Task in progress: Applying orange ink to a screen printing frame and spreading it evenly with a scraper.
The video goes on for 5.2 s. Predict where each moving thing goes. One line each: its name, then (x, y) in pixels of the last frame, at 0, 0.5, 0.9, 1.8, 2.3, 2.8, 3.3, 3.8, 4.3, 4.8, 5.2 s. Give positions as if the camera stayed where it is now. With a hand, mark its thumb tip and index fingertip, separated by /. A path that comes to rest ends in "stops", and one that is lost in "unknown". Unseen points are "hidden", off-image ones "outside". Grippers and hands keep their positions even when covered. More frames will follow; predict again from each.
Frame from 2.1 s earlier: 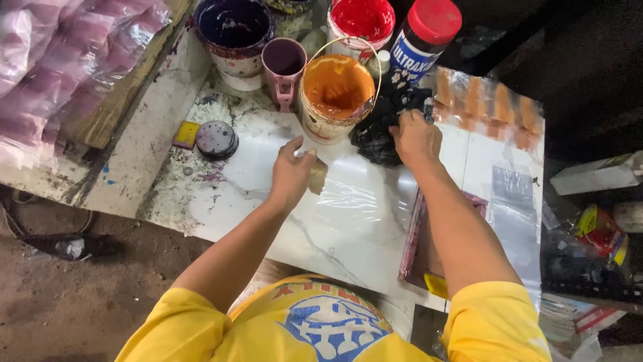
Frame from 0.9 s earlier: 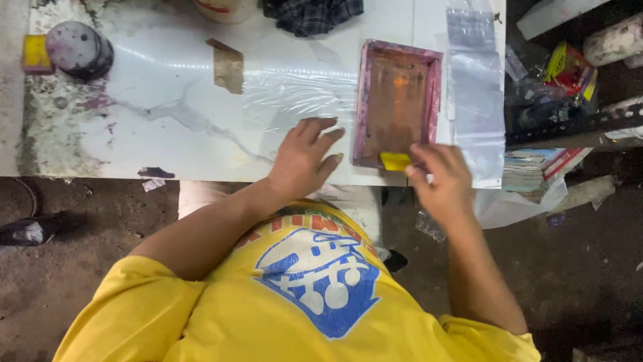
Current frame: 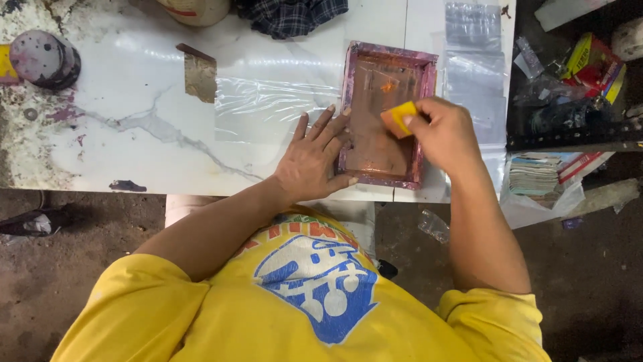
yellow scraper: (400, 119) (368, 137) (370, 171) (404, 79) (392, 78) (392, 80) (394, 81) (396, 80) (388, 72) (378, 147) (401, 71)
left hand: (360, 180)/(349, 135) (358, 182)/(350, 133) (358, 180)/(350, 134) (360, 180)/(348, 135) (362, 178)/(350, 133) (361, 175)/(347, 138) (366, 175)/(355, 119) stops
right hand: (404, 122)/(409, 118) (376, 143)/(377, 139) (379, 175)/(380, 173) (408, 84)/(415, 83) (397, 85)/(407, 85) (401, 86)/(408, 88) (402, 85)/(409, 88) (402, 84)/(407, 88) (401, 75)/(395, 76) (390, 153)/(394, 155) (410, 77)/(412, 73)

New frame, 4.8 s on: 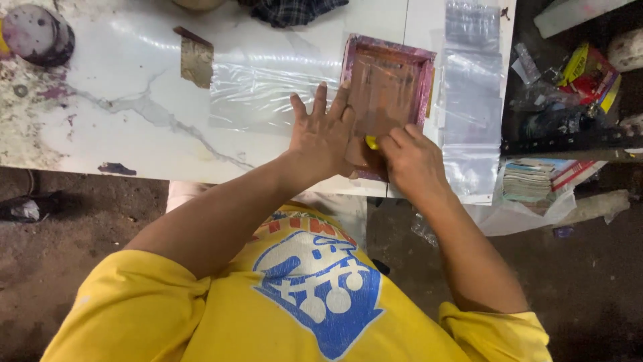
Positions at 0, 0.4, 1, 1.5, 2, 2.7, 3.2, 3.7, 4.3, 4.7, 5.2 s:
yellow scraper: (372, 143) (398, 68) (370, 150) (390, 87) (378, 108) (391, 111) (378, 88) (370, 159) (387, 115) (392, 70) (392, 66)
right hand: (383, 150)/(387, 153) (406, 75)/(409, 71) (383, 156)/(384, 159) (399, 91)/(397, 81) (388, 110)/(388, 114) (392, 121)/(399, 113) (390, 91)/(385, 85) (399, 159)/(382, 156) (396, 114)/(406, 116) (406, 70)/(408, 77) (409, 67)/(413, 77)

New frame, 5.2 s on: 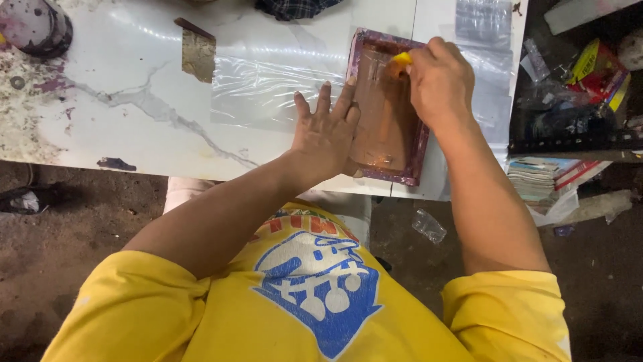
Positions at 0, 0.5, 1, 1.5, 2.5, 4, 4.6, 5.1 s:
yellow scraper: (400, 62) (387, 100) (377, 151) (369, 143) (399, 69) (395, 56) (388, 61) (363, 159)
right hand: (417, 63)/(421, 74) (400, 97)/(390, 98) (386, 153)/(393, 164) (378, 146)/(377, 134) (410, 72)/(410, 65) (407, 59)/(408, 56) (400, 65)/(400, 65) (381, 148)/(380, 159)

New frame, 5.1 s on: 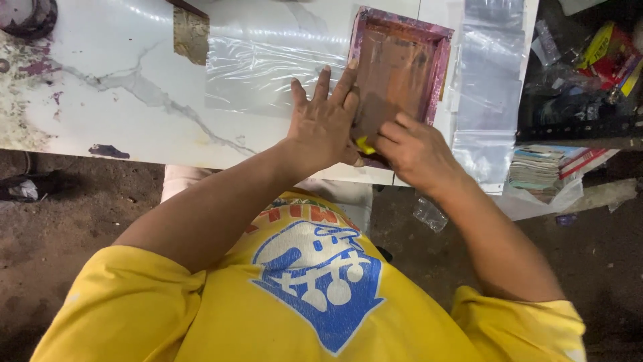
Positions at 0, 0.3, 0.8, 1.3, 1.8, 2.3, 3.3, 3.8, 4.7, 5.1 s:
yellow scraper: (365, 146) (381, 148) (394, 107) (409, 46) (406, 50) (393, 54) (410, 62) (406, 47) (376, 146) (403, 107)
right hand: (384, 135)/(383, 146) (407, 134)/(400, 144) (408, 106)/(405, 103) (420, 49)/(424, 47) (418, 55)/(423, 61) (404, 59)/(406, 60) (422, 63)/(423, 65) (418, 49)/(416, 47) (394, 143)/(384, 146) (404, 114)/(409, 108)

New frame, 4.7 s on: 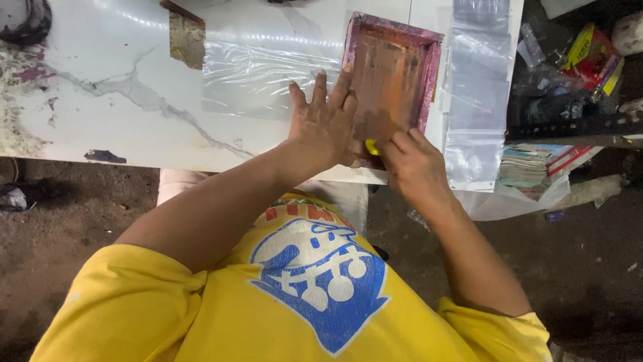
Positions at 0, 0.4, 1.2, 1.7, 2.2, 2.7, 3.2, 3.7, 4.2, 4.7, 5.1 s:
yellow scraper: (372, 147) (397, 108) (393, 54) (388, 83) (390, 117) (389, 49) (379, 50) (366, 149) (397, 49) (391, 75) (376, 144)
right hand: (389, 144)/(380, 147) (398, 116)/(402, 110) (401, 59)/(400, 51) (403, 85)/(391, 65) (396, 124)/(399, 119) (399, 52)/(399, 50) (393, 54)/(388, 54) (375, 155)/(379, 155) (413, 54)/(408, 52) (400, 80)/(398, 77) (385, 149)/(390, 153)

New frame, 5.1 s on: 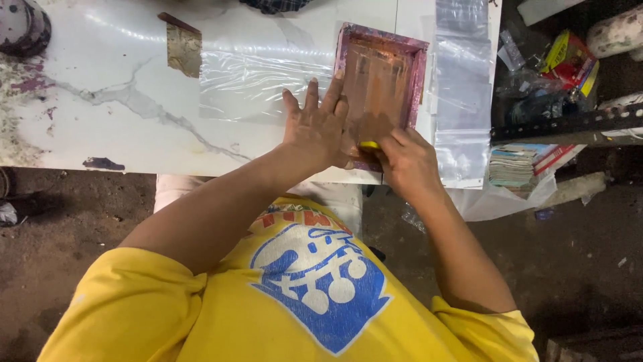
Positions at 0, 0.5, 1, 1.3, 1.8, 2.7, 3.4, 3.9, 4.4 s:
yellow scraper: (369, 145) (389, 65) (381, 64) (381, 49) (371, 100) (402, 85) (387, 83) (390, 73) (386, 74)
right hand: (378, 149)/(382, 153) (400, 71)/(401, 67) (392, 69)/(385, 58) (393, 53)/(386, 48) (380, 106)/(381, 107) (412, 82)/(407, 73) (408, 80)/(392, 75) (403, 74)/(401, 50) (396, 77)/(394, 63)

